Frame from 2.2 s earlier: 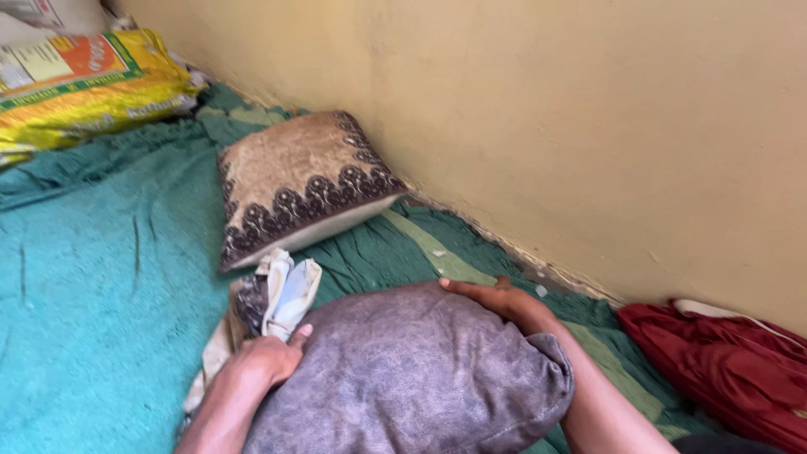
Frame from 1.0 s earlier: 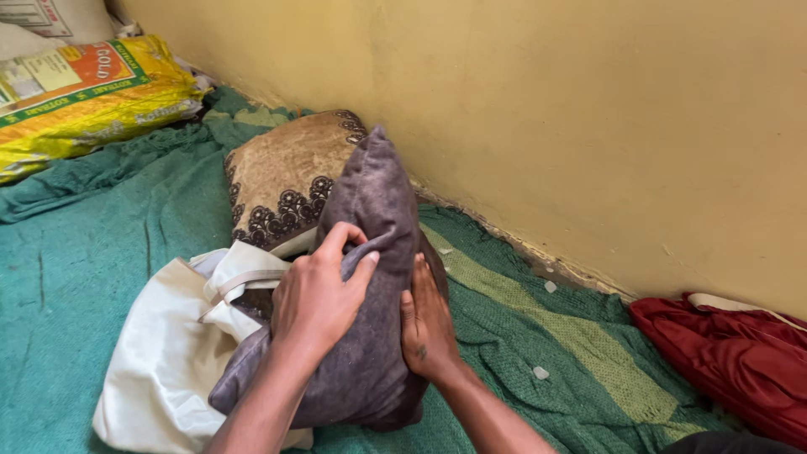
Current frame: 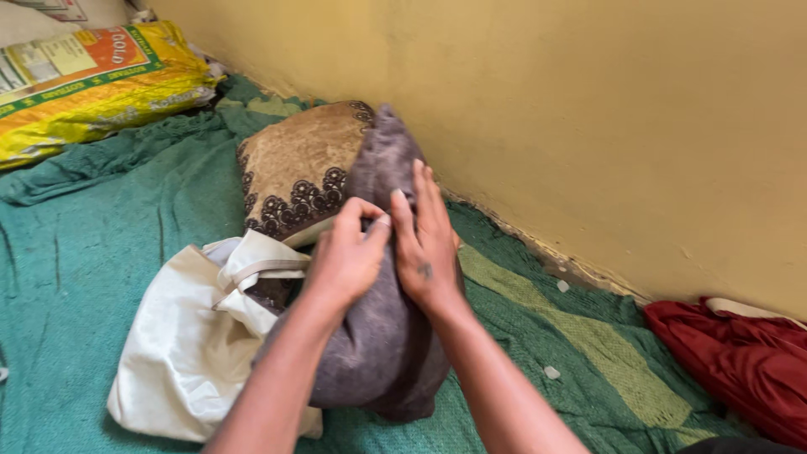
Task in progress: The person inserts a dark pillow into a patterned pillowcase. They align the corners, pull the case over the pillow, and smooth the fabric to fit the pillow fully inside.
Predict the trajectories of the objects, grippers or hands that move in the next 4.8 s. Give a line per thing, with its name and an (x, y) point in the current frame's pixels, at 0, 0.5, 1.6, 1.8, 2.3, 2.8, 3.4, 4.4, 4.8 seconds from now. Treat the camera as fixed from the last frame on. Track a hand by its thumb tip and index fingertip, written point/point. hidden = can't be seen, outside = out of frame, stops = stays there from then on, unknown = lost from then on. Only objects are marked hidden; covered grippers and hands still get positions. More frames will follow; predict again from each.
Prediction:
dark purple-brown pillow: (375, 296) (387, 286) (363, 274) (358, 255) (362, 280) (366, 323) (356, 321) (337, 310) (353, 324)
left hand: (386, 221)/(375, 221) (397, 226)/(385, 223) (364, 188)/(351, 206) (302, 146)/(304, 199) (266, 180)/(271, 176) (357, 233)/(343, 225) (303, 237)/(299, 235) (273, 254)/(284, 212) (305, 279)/(309, 234)
right hand: (402, 205)/(425, 172) (452, 212)/(453, 204) (473, 265)/(478, 270) (524, 150)/(501, 145) (449, 196)/(461, 244) (480, 249)/(488, 282) (462, 249)/(464, 260) (388, 221)/(411, 182) (440, 287)/(455, 272)

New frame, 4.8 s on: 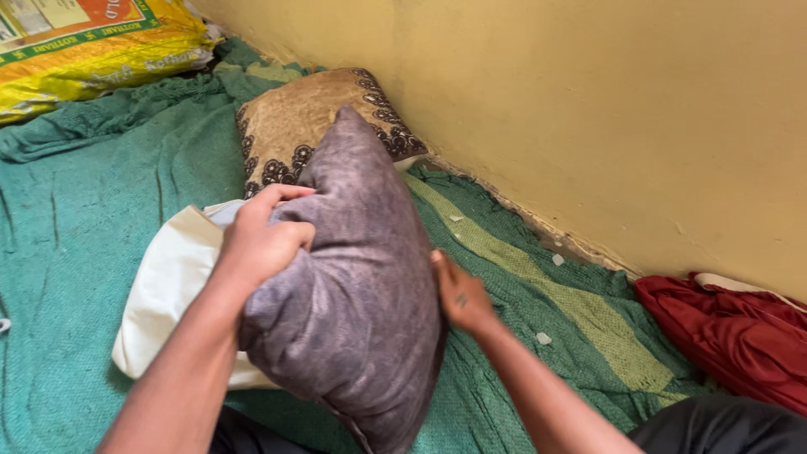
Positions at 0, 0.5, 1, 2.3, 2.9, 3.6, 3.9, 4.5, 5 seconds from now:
dark purple-brown pillow: (351, 284) (365, 278) (351, 287) (387, 258) (391, 260) (424, 244) (415, 316) (404, 298) (505, 334)
tan patterned pillowcase with cream back: (179, 280) (179, 280) (179, 280) (179, 280) (179, 280) (179, 280) (179, 280) (179, 280) (215, 288)
left hand: (306, 236)/(309, 193) (348, 229)/(341, 192) (359, 221)/(347, 183) (357, 195)/(365, 191) (363, 242)/(376, 236) (304, 227)/(322, 225) (325, 330)/(308, 316) (305, 318)/(299, 312) (159, 323)/(146, 332)
right hand: (436, 251)/(451, 240) (417, 209)/(421, 198) (361, 145)/(378, 114) (440, 229)/(452, 219) (434, 202)/(445, 204) (512, 162)/(567, 154) (473, 252)/(509, 230) (469, 233)/(520, 221) (470, 236)/(516, 227)

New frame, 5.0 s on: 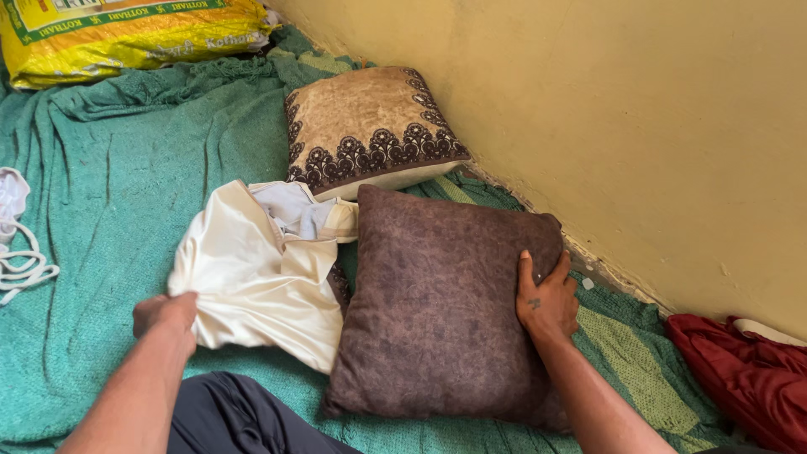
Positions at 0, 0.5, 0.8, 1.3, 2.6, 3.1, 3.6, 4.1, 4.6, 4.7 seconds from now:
tan patterned pillowcase with cream back: (265, 271) (371, 215) (443, 284) (493, 314) (501, 322) (492, 370) (488, 369) (463, 346) (430, 381) (428, 375)
left hand: (197, 296)/(183, 303) (356, 171)/(349, 137) (501, 406)/(502, 366) (509, 273)/(459, 243) (353, 278)/(351, 273) (407, 255)/(380, 265) (381, 256)/(384, 263) (337, 187)/(349, 216) (479, 310)/(408, 239) (457, 297)/(410, 249)
right hand: (522, 255)/(569, 252) (514, 258)/(569, 241) (498, 244)/(533, 221) (511, 245)/(535, 203) (547, 226)/(531, 238) (480, 285)/(488, 240) (458, 290)/(444, 255) (524, 207)/(540, 171) (554, 215)/(478, 194) (542, 217)/(476, 196)

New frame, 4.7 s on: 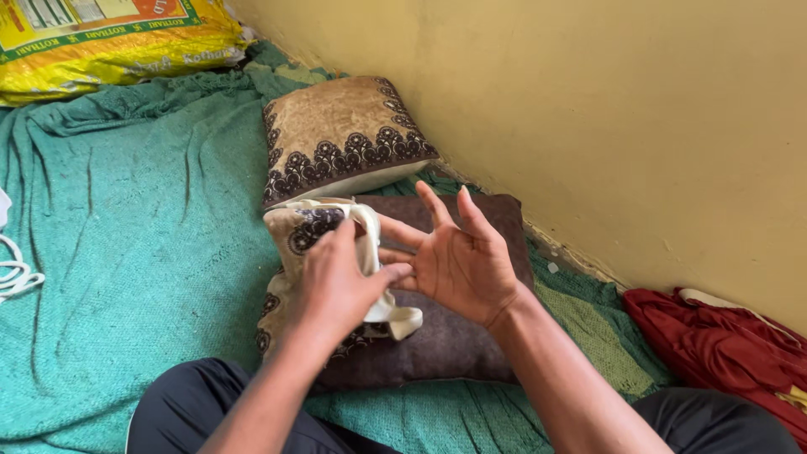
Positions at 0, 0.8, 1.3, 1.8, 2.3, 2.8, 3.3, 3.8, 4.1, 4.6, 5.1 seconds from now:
tan patterned pillowcase with cream back: (322, 271) (338, 218) (365, 212) (366, 232) (342, 194) (349, 187) (349, 201) (359, 210) (363, 219) (364, 219) (365, 208)
left hand: (404, 270)/(362, 231) (309, 173)/(324, 150) (308, 241)/(289, 204) (334, 265)/(311, 233) (262, 190)/(261, 205) (257, 222)/(255, 203) (246, 197)/(261, 184) (277, 214)/(283, 209) (323, 268)/(306, 244) (332, 264)/(335, 252) (295, 215)/(298, 211)
right hand: (462, 189)/(417, 180) (430, 152)/(435, 117) (461, 170)/(479, 142) (456, 227)/(460, 175) (428, 211)/(445, 174) (482, 212)/(500, 186) (461, 247)/(496, 220) (466, 244)/(500, 226) (468, 243)/(502, 226) (467, 244)/(503, 226) (485, 236)/(510, 208)

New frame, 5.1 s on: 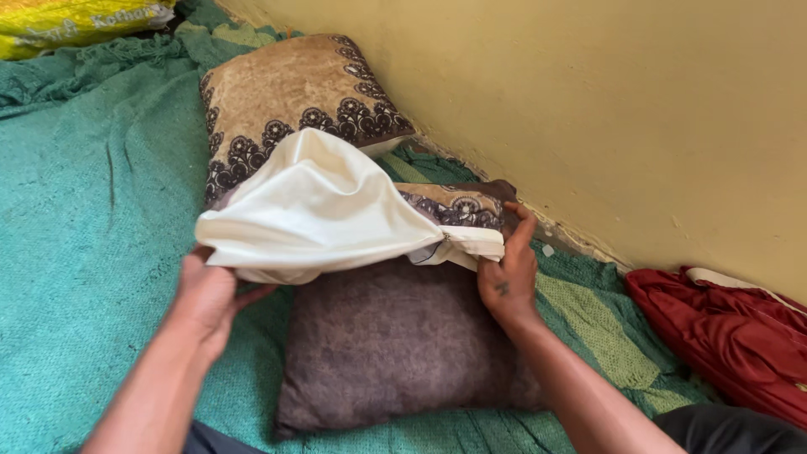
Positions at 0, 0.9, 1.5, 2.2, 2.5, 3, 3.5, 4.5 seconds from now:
tan patterned pillowcase with cream back: (334, 217) (353, 247) (331, 239) (353, 268) (350, 247) (349, 240) (340, 205) (321, 131)
left hand: (245, 235)/(250, 226) (204, 208)/(230, 214) (175, 246)/(146, 206) (272, 322)/(259, 326) (253, 299)/(239, 266) (194, 260)/(199, 257) (30, 96)/(2, 46) (206, 137)/(230, 160)
right hand: (484, 240)/(513, 204) (455, 265)/(454, 208) (462, 233)/(471, 160) (486, 234)/(485, 157) (492, 233)/(482, 154) (500, 210)/(515, 162) (475, 57)/outside (446, 98)/(442, 108)

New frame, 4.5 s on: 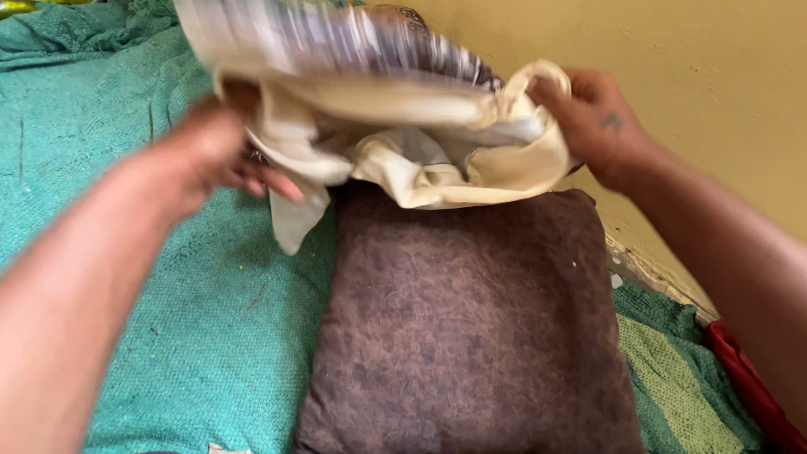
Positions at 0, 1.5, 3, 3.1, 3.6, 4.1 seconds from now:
tan patterned pillowcase with cream back: (385, 113) (377, 176) (374, 180) (375, 180) (385, 180) (393, 164)
left hand: (260, 104)/(281, 133) (334, 278)/(325, 272) (337, 278)/(324, 273) (336, 278)/(324, 273) (335, 270)/(316, 257) (356, 155)/(356, 166)
right hand: (533, 94)/(521, 104) (548, 236)/(560, 200) (539, 243)/(554, 206) (541, 243)/(558, 204) (536, 244)/(554, 202) (567, 171)/(570, 168)

